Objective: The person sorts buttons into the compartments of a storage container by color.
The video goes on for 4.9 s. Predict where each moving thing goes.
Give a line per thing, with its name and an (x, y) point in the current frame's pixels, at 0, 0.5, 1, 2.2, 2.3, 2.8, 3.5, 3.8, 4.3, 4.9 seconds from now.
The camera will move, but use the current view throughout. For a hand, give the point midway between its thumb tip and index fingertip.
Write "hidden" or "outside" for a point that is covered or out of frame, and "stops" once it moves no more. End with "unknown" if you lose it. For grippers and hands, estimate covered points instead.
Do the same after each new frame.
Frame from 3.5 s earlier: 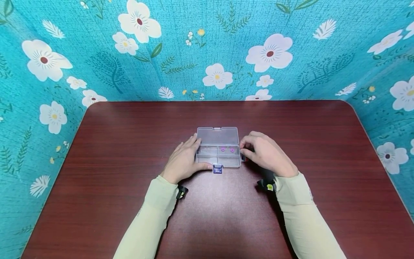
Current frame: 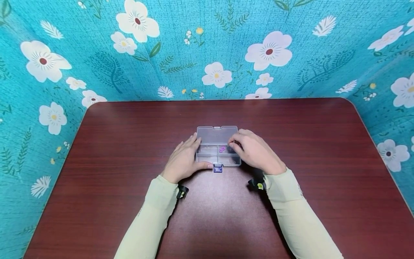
right hand: (234, 145) (241, 143) (249, 143) (261, 150) stops

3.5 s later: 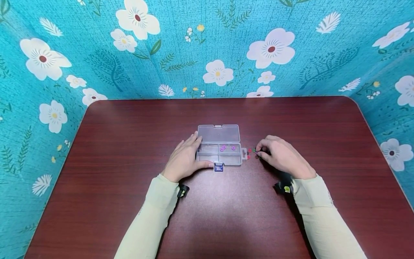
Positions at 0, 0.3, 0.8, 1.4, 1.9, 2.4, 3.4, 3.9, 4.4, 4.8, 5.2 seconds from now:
purple button: (256, 152) (256, 152) (257, 151) (257, 152) (257, 151) (258, 151) (253, 149) (250, 147) (244, 147) (241, 146) (237, 148)
right hand: (262, 152) (262, 152) (262, 151) (262, 151) (263, 152) (263, 153) (259, 149) (255, 148) (250, 148) (246, 148) (242, 148)

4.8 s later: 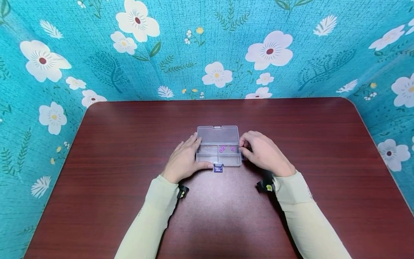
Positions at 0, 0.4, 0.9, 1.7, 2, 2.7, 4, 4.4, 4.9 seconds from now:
purple button: (241, 147) (236, 149) (232, 150) (230, 150) stops
right hand: (245, 149) (241, 149) (238, 150) (235, 150) (235, 149) (240, 148) (258, 143) (265, 144) (269, 145)

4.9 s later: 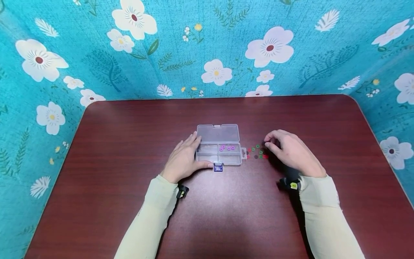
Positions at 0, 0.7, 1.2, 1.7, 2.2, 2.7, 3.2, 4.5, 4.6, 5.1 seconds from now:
dark brown button: (263, 149) (263, 149) (262, 148) (262, 149) (262, 149) (262, 149) (262, 148) (253, 147) (251, 148) (244, 150)
right hand: (270, 144) (267, 148) (267, 149) (267, 150) (267, 151) (268, 150) (268, 148) (258, 147) (257, 148) (250, 150)

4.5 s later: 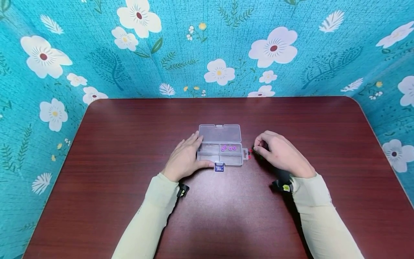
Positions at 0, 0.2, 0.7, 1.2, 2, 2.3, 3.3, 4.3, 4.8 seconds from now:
dark brown button: (254, 147) (252, 148) (246, 150) (241, 151) (235, 155) stops
right hand: (260, 148) (258, 149) (252, 150) (246, 151) (240, 156) (240, 157) (240, 158) (254, 151) (261, 150)

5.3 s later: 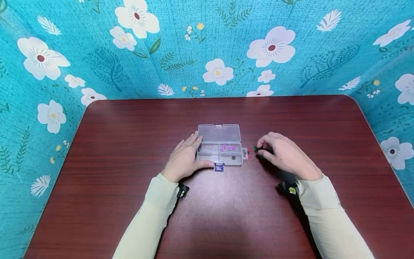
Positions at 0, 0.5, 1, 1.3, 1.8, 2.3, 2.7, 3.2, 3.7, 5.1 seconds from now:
dark brown button: (257, 156) (257, 156) (257, 156) (257, 156) (257, 156) (256, 157) (256, 157) (257, 158) (257, 157) (249, 155)
right hand: (263, 151) (263, 154) (262, 156) (262, 157) (262, 156) (262, 157) (262, 158) (263, 159) (262, 158) (255, 155)

